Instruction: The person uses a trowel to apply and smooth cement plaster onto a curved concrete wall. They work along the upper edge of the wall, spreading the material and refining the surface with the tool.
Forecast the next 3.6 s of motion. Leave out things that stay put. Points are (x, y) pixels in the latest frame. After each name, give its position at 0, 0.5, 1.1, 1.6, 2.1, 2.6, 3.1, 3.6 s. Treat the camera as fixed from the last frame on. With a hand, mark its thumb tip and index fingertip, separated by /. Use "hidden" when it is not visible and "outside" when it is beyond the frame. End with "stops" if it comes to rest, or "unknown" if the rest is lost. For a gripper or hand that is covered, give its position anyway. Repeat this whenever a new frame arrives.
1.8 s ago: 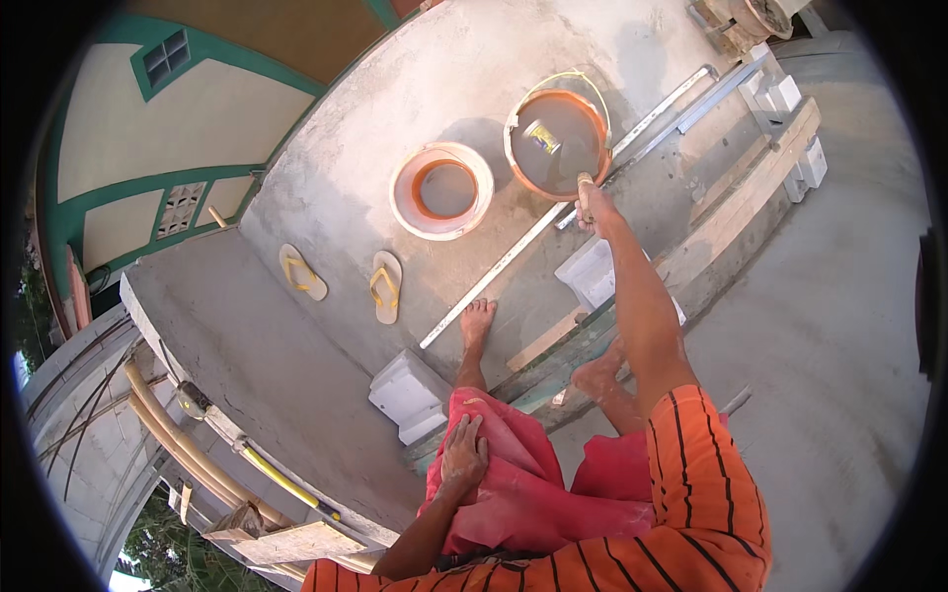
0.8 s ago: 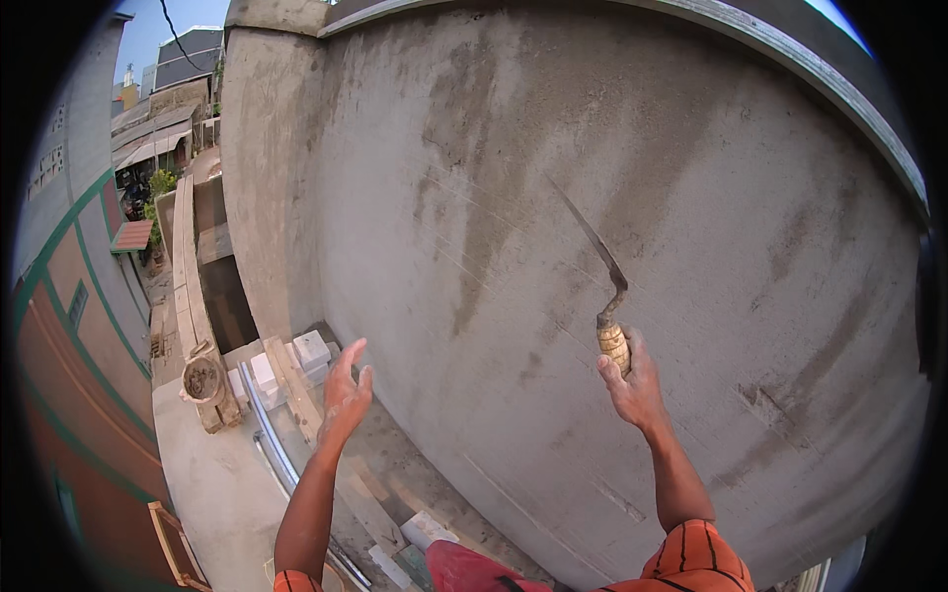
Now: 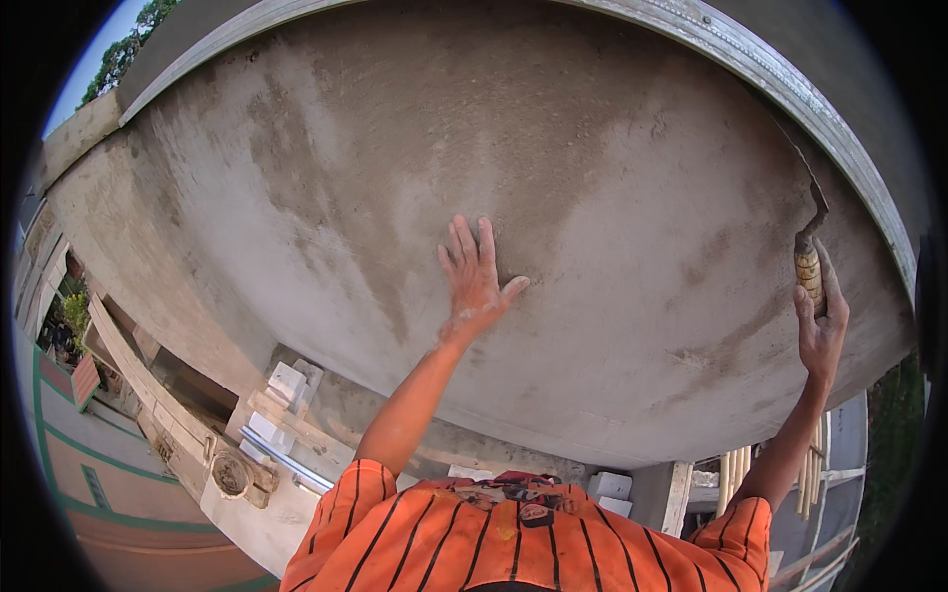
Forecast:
steel trowel with wooden handle: (819, 207) (744, 141) (794, 227) (833, 246) (843, 367) (856, 275) (832, 374) (873, 385)
left hand: (524, 279)/(479, 221) (524, 279)/(479, 225) (509, 312)/(485, 264) (498, 338)/(488, 308) (425, 380)/(412, 365) (433, 367)/(431, 361) (436, 362)/(432, 356) (448, 401)/(446, 393)
right hand: (795, 284)/(814, 245) (740, 237)/(758, 187) (766, 303)/(791, 262) (811, 314)/(836, 278) (807, 394)/(829, 376) (838, 332)/(866, 297) (801, 413)/(803, 394) (859, 409)/(861, 384)

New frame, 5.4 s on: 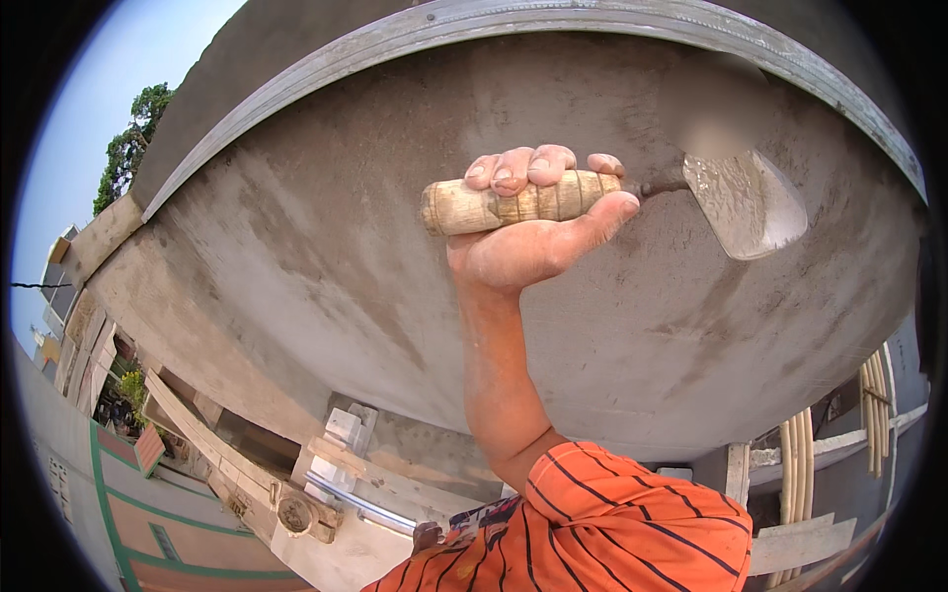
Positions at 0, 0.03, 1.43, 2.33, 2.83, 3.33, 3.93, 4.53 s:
steel trowel with wooden handle: (659, 184) (587, 118) (440, 415) (378, 181) (397, 159) (439, 231) (445, 209) (409, 113)
left hand: (439, 524)/(437, 519) (437, 524)/(435, 520) (464, 584)/(464, 584) (172, 132)/(167, 119) (179, 128)/(174, 114) stops
right hand: (637, 197)/(593, 151) (582, 170)/(537, 138) (463, 435)/(463, 420) (339, 223)/(359, 187) (338, 190)/(366, 153) (379, 209)/(391, 164) (388, 214)/(392, 177) (383, 157)/(379, 140)

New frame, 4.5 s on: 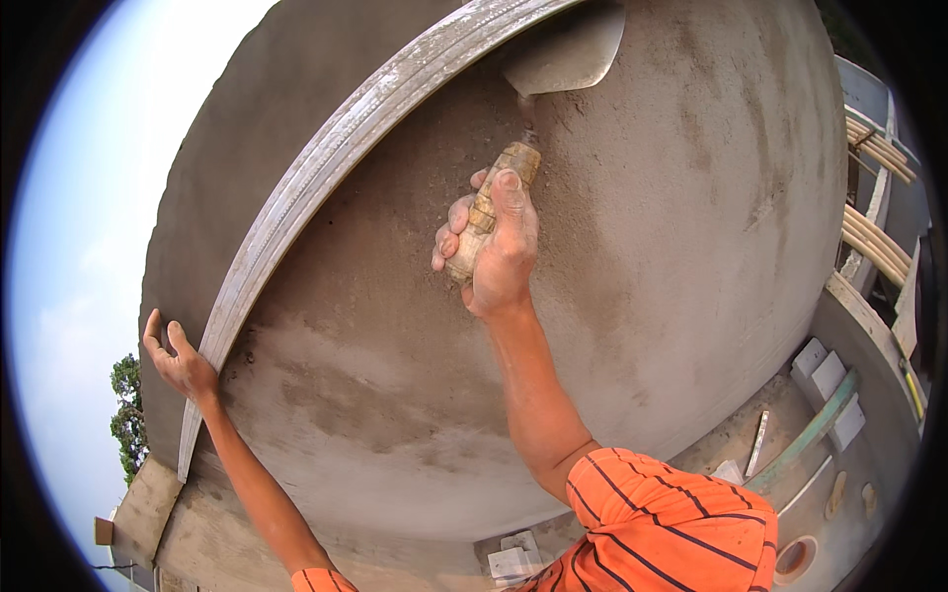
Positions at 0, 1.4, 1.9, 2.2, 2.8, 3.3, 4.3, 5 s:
steel trowel with wooden handle: (527, 107) (496, 121) (636, 175) (592, 194) (479, 192) (446, 180) (666, 184) (441, 247)
left hand: (168, 322)/(155, 308) (169, 323)/(157, 312) (174, 322)/(161, 310) (180, 317)/(167, 306) (195, 314)/(182, 300) (197, 317)/(183, 300) (271, 436)/(252, 423) outside
right hand: (529, 163)/(487, 168) (495, 180)/(451, 190) (544, 203)/(491, 198) (519, 235)/(466, 225) (472, 252)/(428, 252) (461, 240)/(419, 247) (659, 246)/(623, 219) (430, 289)/(437, 237)

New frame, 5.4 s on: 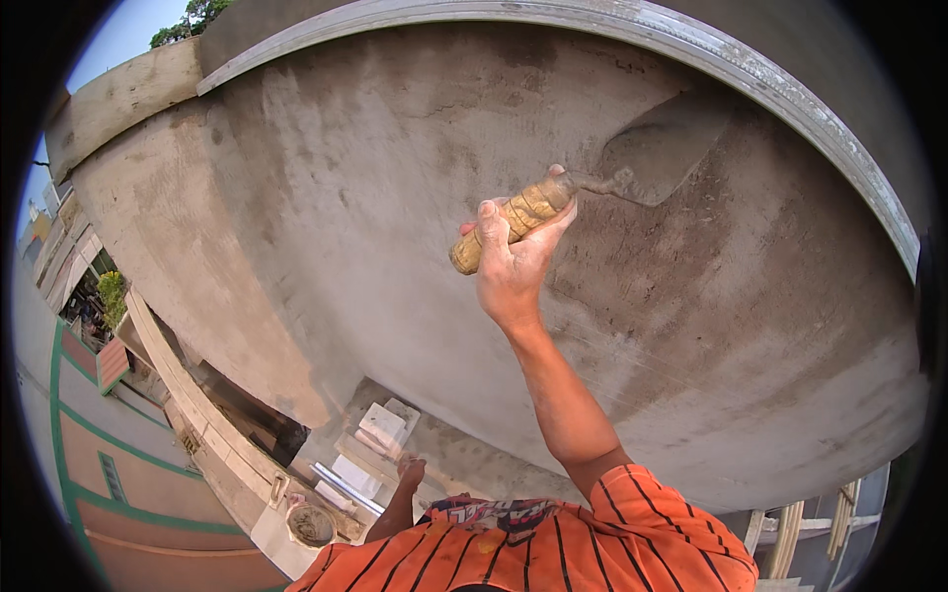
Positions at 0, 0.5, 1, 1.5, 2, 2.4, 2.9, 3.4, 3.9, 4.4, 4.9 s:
steel trowel with wooden handle: (610, 184) (801, 235) (757, 194) (669, 133) (747, 187) (645, 149) (693, 142) (653, 113) (653, 111) (726, 152) (664, 117)
left hand: (425, 461)/(416, 453) (402, 482)/(400, 482) (390, 472)/(387, 468) (410, 408)/(409, 402) (419, 412)/(416, 405) (420, 423)/(415, 417) (367, 487)/(368, 488) (369, 488)/(370, 489) (373, 516)/(378, 518) (366, 525)/(367, 525) (384, 536)/(388, 538)
right hand: (496, 201)/(558, 168) (762, 313)/(782, 266) (721, 276)/(740, 225) (664, 232)/(682, 183) (709, 266)/(722, 212) (635, 252)/(627, 179) (675, 238)/(669, 166) (643, 207)/(643, 136) (648, 210)/(652, 141) (697, 242)/(701, 168) (634, 208)/(640, 133)

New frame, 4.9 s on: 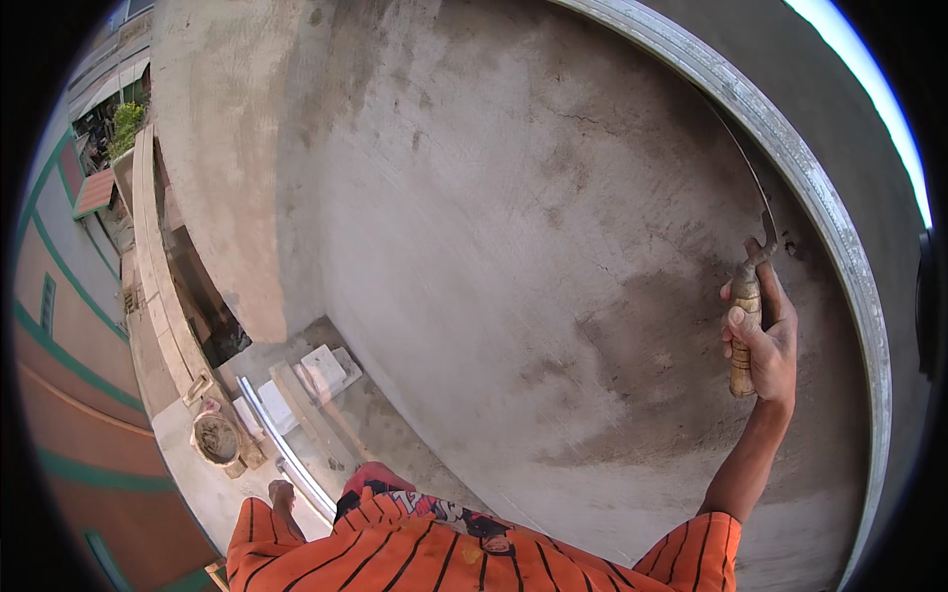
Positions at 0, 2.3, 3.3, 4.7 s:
steel trowel with wooden handle: (769, 243) (622, 104) (562, 70) (526, 47)
left hand: (290, 482)/(294, 485) (171, 98)/(169, 62) (182, 97)/(177, 61) (187, 38)/(169, 25)
right hand: (716, 302)/(736, 239) (550, 149)/(599, 135) (517, 119)/(556, 100) (467, 89)/(511, 78)

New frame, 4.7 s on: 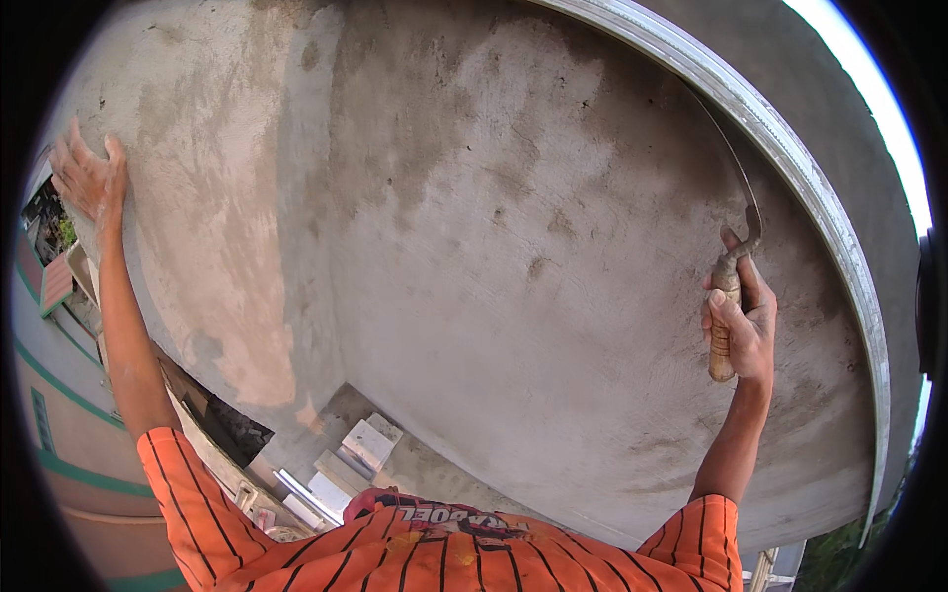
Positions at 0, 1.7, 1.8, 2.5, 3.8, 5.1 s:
steel trowel with wooden handle: (752, 234) (570, 72) (570, 69) (539, 125) (449, 32) (396, 1)
left hand: (115, 118)/(81, 104) (139, 92)/(123, 61) (139, 92)/(124, 61) (139, 94)/(121, 70) (144, 95)/(126, 66) (137, 98)/(114, 82)
right hand: (700, 284)/(705, 239) (540, 136)/(568, 103) (539, 135)/(565, 102) (537, 186)/(549, 146) (461, 72)/(477, 51) (405, 49)/(425, 33)

